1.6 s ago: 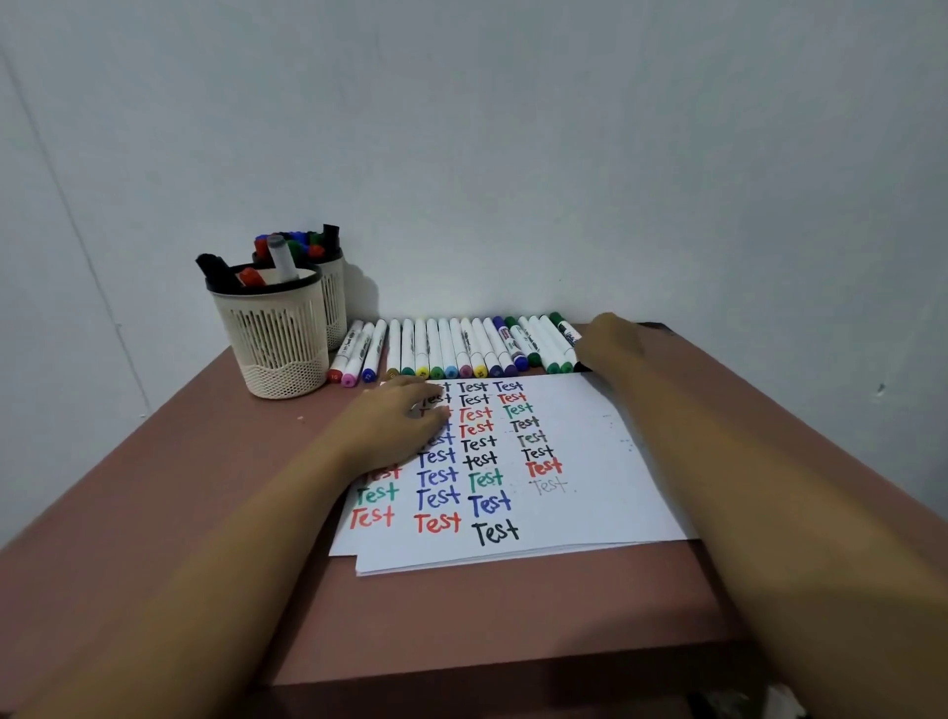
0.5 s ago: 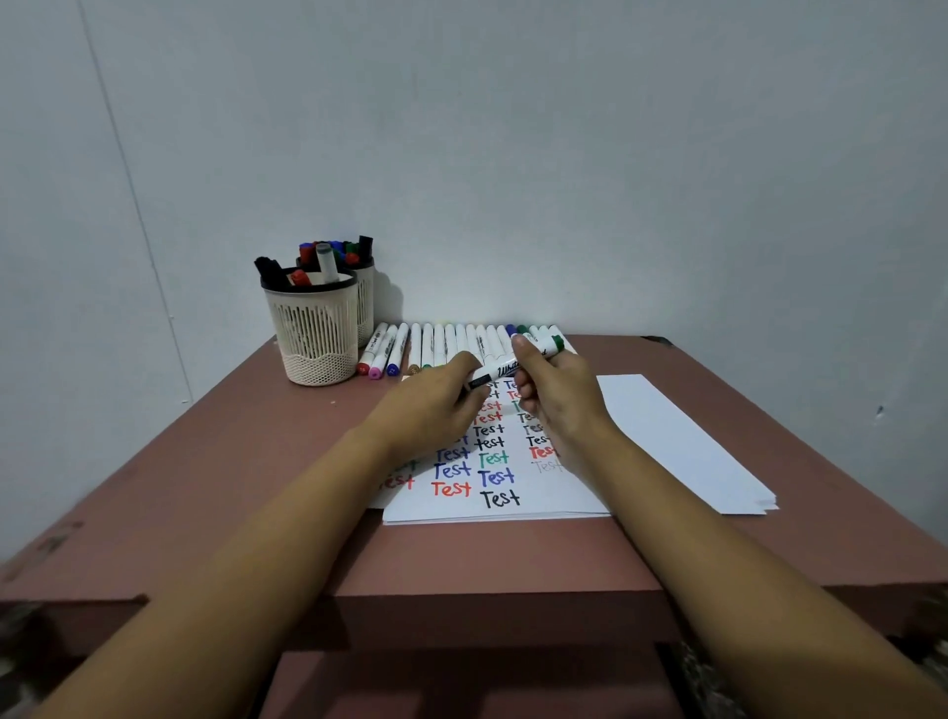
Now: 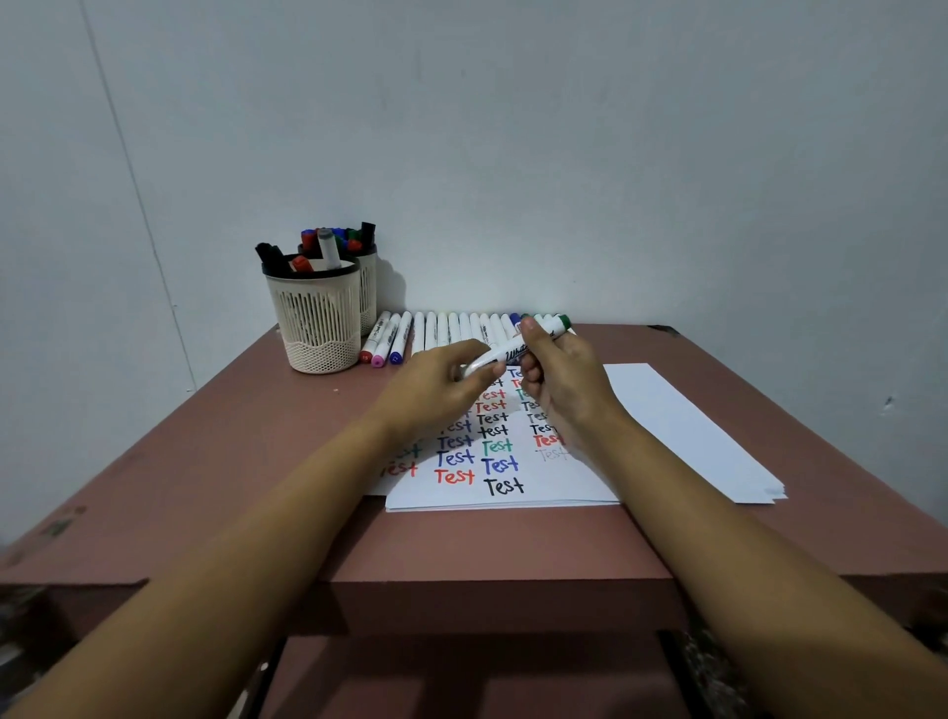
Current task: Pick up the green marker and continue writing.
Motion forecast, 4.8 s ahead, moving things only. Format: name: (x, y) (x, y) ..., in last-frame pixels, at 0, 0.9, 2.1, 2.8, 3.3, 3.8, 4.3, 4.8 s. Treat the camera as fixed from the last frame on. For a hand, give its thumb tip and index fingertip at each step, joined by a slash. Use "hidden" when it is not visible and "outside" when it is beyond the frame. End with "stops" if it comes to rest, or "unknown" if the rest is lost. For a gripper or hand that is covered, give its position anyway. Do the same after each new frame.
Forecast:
green whiteboard marker: (514, 345) (595, 339) (585, 391) (594, 390) (597, 387) (604, 385) (595, 390) (629, 378)
green marker cap: hidden (435, 360) (447, 375) (449, 375) (448, 374) (447, 375) (447, 376) (447, 366)
left hand: (504, 363)/(494, 377) (456, 365)/(445, 335) (463, 380)/(453, 369) (463, 380)/(454, 369) (464, 380)/(454, 368) (464, 380)/(454, 368) (463, 383)/(454, 371) (455, 365)/(458, 359)
right hand: (522, 321)/(518, 347) (555, 328)/(547, 346) (541, 420)/(555, 431) (550, 415)/(569, 430) (557, 408)/(580, 428) (564, 403)/(582, 423) (566, 405)/(588, 428) (585, 393)/(604, 408)

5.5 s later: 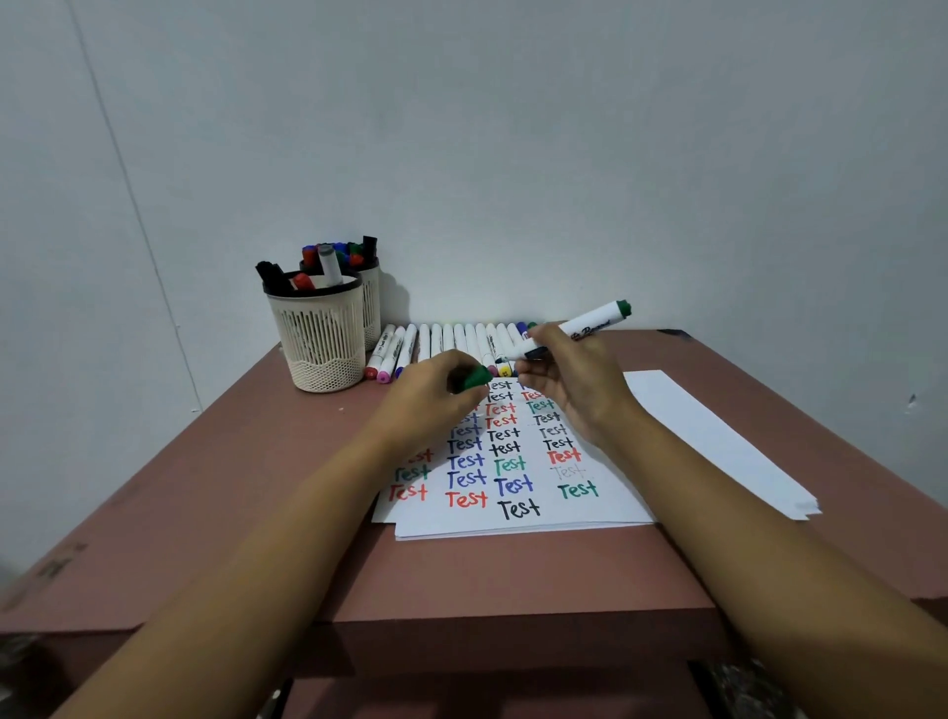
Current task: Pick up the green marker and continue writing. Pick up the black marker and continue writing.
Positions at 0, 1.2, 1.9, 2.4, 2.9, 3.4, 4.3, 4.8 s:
green whiteboard marker: (566, 331) (540, 355) (421, 295) (295, 229) (343, 277) stops
white marker with black ends: (583, 346) (583, 346) (583, 346) (583, 346) (583, 346) (583, 346) (592, 337) (525, 344)
green marker cap: (474, 379) (487, 379) (385, 281) (280, 192) (343, 276) stops
left hand: (486, 383)/(481, 363) (505, 382)/(502, 387) (403, 281)/(403, 279) (289, 210)/(268, 172) (315, 226)/(317, 245) (464, 388)/(463, 399) (464, 382)/(467, 371) (471, 374)/(469, 323)
right hand: (530, 333)/(522, 341) (511, 347)/(517, 366) (508, 405)/(516, 425) (507, 399)/(513, 397) (505, 399)/(509, 384) (508, 401)/(513, 390) (620, 351)/(615, 353) (574, 327)/(561, 347)

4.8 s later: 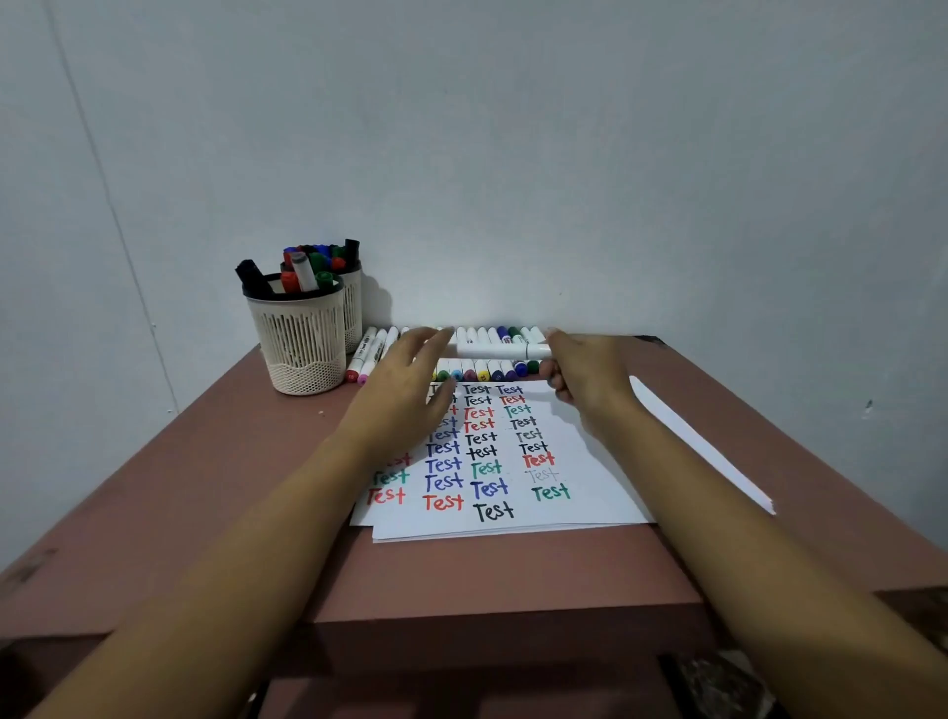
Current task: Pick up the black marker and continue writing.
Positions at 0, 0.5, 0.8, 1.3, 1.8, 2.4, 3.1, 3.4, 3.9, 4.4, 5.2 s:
white marker with black ends: (504, 350) (506, 357) (512, 359) (512, 353) (587, 351) (597, 363) (599, 415) (595, 410) (609, 407) (601, 413) (600, 411)
left hand: (450, 379)/(448, 328) (472, 373)/(463, 392) (480, 377)/(464, 399) (482, 378)/(470, 375) (404, 359)/(419, 351) (454, 395)/(445, 378) stops
right hand: (551, 334)/(537, 353) (537, 318)/(516, 353) (496, 355)/(494, 372) (501, 347)/(497, 362) (534, 341)/(536, 354) (531, 366)/(536, 382) (523, 444)/(551, 464) (534, 447)/(551, 463) (538, 440)/(558, 457) (538, 449)/(556, 464) (546, 445)/(557, 458)

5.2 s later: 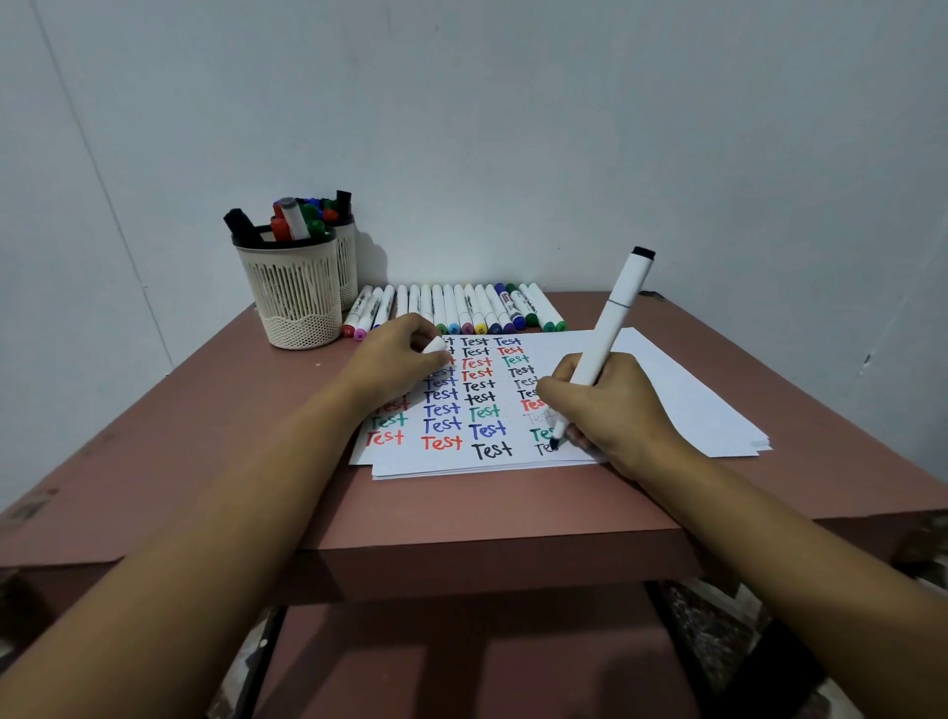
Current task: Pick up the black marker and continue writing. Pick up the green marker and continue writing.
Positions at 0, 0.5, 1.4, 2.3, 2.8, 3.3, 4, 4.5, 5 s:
white marker with black ends: (598, 347) (594, 344) (629, 291) (530, 296) (527, 303) (523, 305) (368, 229) (266, 164) (259, 193)
white marker cap with black end: (434, 347) (435, 347) (441, 338) (460, 331) (463, 331) (460, 329) (332, 192) (241, 107) hidden
left hand: (450, 348)/(438, 332) (449, 349)/(438, 332) (454, 334)/(455, 322) (480, 334)/(471, 320) (480, 334)/(469, 338) (484, 329)/(483, 324) (350, 188)/(338, 186) (252, 116)/(227, 76) (281, 143)/(291, 136)
right hand: (544, 387)/(555, 398) (543, 382)/(569, 401) (539, 291)/(563, 324) (490, 296)/(490, 308) (482, 299)/(494, 316) (483, 297)/(497, 318) (488, 351)/(492, 363) (488, 345)/(487, 344) (486, 346)/(484, 341)

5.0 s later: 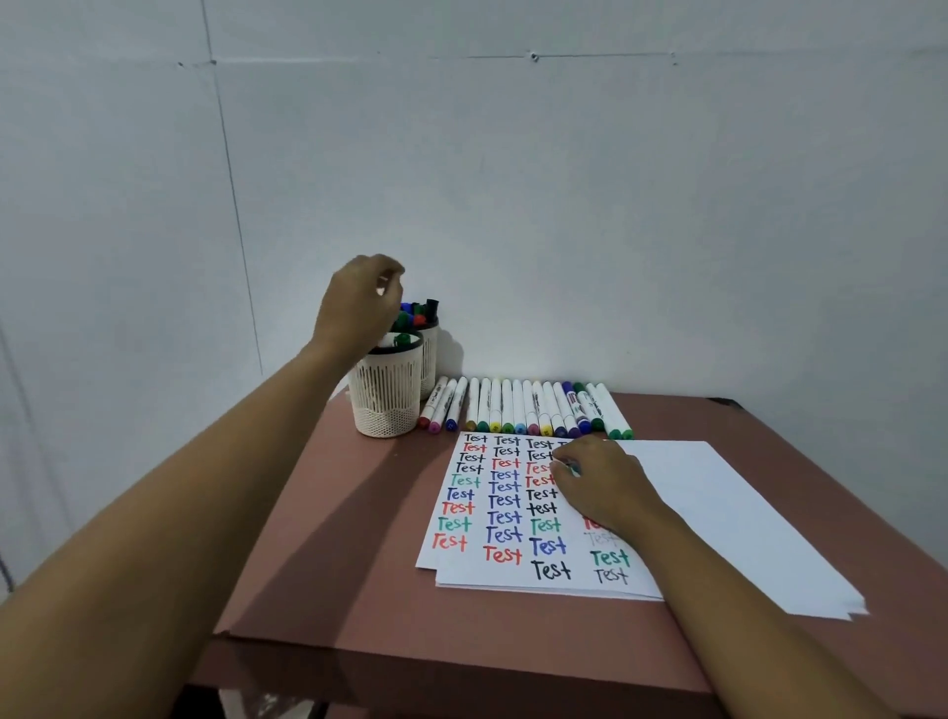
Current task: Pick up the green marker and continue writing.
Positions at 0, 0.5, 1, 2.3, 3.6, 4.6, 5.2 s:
white marker with black ends: (368, 309) (360, 328) stops
white marker with green ends: (613, 411) (613, 411) (603, 404) (574, 403) (649, 396) (640, 403) (642, 401)
left hand: (390, 275)/(398, 267) (515, 450)/(515, 434) (519, 450)/(518, 430) (539, 423)/(537, 426) (485, 412)/(503, 402) (496, 419)/(506, 413) (496, 419)/(507, 415)
right hand: (551, 453)/(550, 445) (583, 425)/(574, 438) (628, 424)/(628, 426) (556, 400)/(555, 415) (611, 421)/(613, 418) stops

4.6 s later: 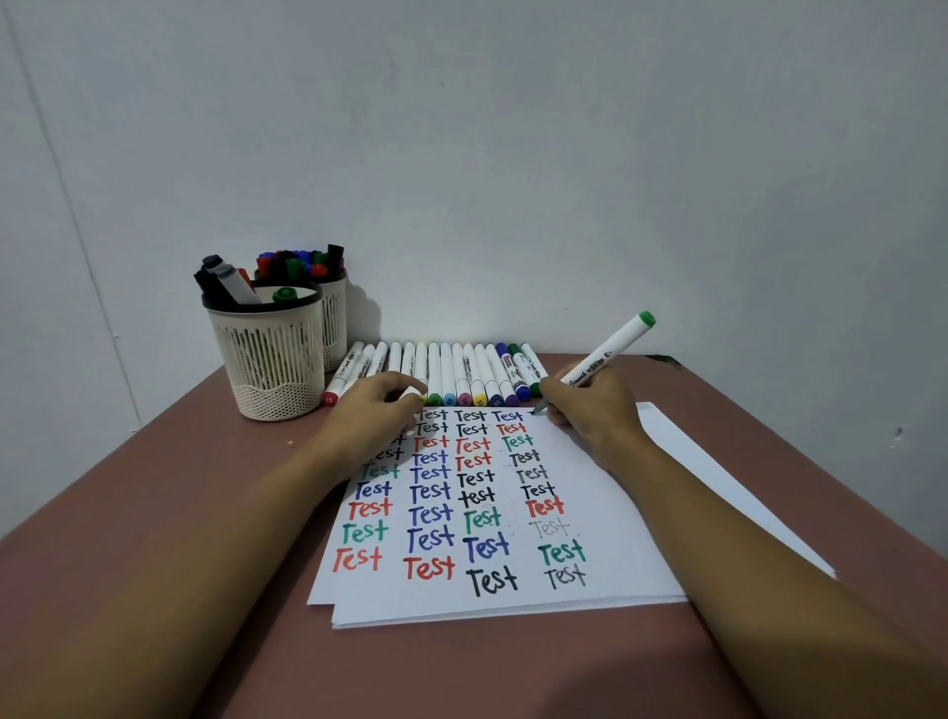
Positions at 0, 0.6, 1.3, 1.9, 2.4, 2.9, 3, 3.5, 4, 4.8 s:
white marker with green ends: (594, 363) (597, 360) (601, 357) (604, 355) (609, 354) (574, 349) (564, 352) (532, 367) (522, 370) (510, 358)
white marker cap with green end: (410, 393) (411, 393) (411, 393) (411, 393) (410, 392) (437, 395) (442, 396) (455, 402) (459, 398) (447, 368)
left hand: (418, 391)/(430, 382) (418, 391)/(431, 385) (420, 391)/(432, 383) (419, 392)/(431, 384) (417, 389)/(431, 381) (454, 390)/(453, 344) (457, 392)/(456, 347) (474, 400)/(471, 359) (479, 399)/(472, 384) (467, 365)/(459, 359)
right hand: (542, 388)/(548, 388) (545, 385)/(552, 386) (551, 380)/(560, 382) (555, 377)/(566, 383) (560, 377)/(570, 382) (521, 357)/(518, 357) (514, 357)/(510, 361) (489, 371)/(486, 387) (487, 361)/(490, 385) (518, 340)/(488, 372)

